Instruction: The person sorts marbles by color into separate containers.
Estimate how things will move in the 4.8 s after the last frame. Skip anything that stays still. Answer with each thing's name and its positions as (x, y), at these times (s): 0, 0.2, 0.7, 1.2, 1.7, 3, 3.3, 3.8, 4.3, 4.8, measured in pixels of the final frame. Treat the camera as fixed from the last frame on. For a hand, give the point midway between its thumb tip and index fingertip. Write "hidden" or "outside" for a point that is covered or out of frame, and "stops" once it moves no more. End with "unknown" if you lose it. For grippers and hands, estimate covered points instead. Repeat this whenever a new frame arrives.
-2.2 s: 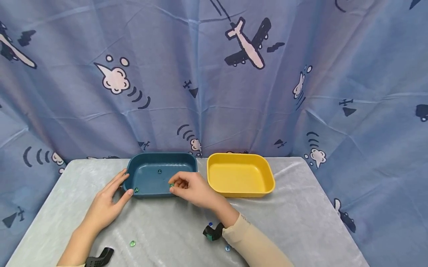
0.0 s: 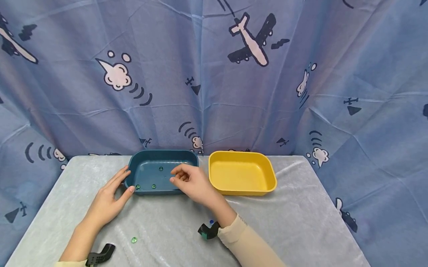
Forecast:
green glass marble: (134, 240) (134, 240) (134, 240) (134, 240) (134, 240) (134, 238) (134, 238) (134, 237) (134, 234) (142, 214)
right hand: (178, 178) (173, 180) (159, 195) (148, 208) (140, 226) (138, 240) (140, 239) (140, 239) (140, 236) (147, 217)

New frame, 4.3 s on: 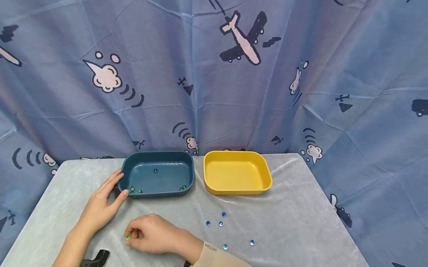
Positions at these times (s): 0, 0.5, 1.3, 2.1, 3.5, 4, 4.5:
green glass marble: (128, 238) (136, 218) (164, 182) (177, 174) (159, 192) stops
left hand: (135, 181) (136, 182) (136, 182) (135, 182) (136, 181) (140, 177) (169, 193)
right hand: (135, 240) (142, 221) (169, 183) (181, 174) (194, 167) (225, 164) (260, 167)

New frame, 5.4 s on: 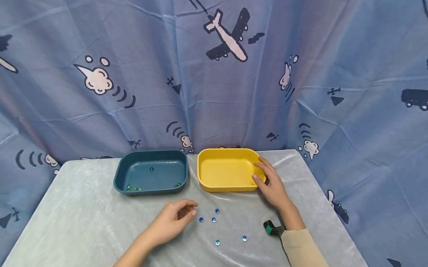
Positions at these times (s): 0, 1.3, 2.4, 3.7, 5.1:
blue glass marble: (201, 220) (200, 218) (200, 215) (219, 176) (244, 163)
left hand: (205, 209) (209, 219) (209, 216) (228, 177) (232, 168)

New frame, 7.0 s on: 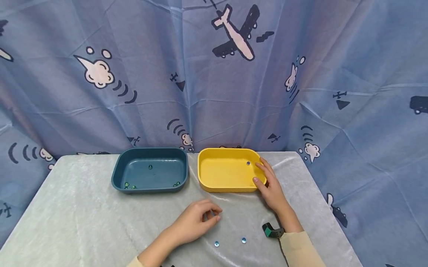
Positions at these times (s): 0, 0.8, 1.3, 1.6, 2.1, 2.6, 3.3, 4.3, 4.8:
light blue glass marble: (213, 220) (213, 220) (212, 221) (211, 220) (212, 220) (214, 216) (219, 204) (219, 181) (217, 172)
left hand: (228, 215) (225, 219) (223, 221) (222, 221) (223, 220) (225, 217) (230, 205) (230, 183) (228, 174)

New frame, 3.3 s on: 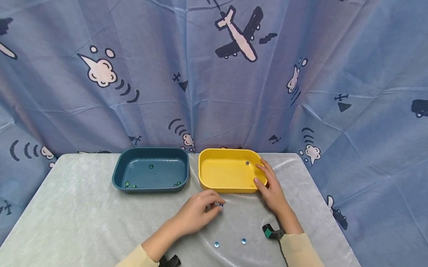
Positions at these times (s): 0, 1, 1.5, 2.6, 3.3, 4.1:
light blue glass marble: (221, 205) (222, 181) (220, 173) (219, 183) stops
left hand: (231, 205) (231, 184) (229, 174) (227, 167) (224, 166) (233, 187)

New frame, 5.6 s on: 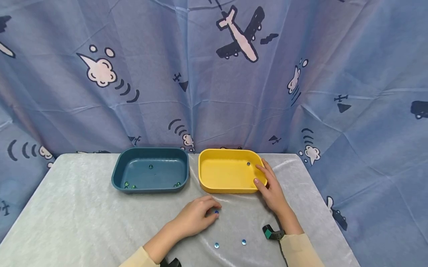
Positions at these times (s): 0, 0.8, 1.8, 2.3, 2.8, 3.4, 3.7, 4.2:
blue glass marble: (217, 212) (216, 213) (219, 213) (223, 211) (229, 201) (226, 178) (222, 173) (217, 167)
left hand: (228, 211) (226, 213) (230, 214) (234, 212) (238, 202) (235, 179) (231, 175) (226, 168)

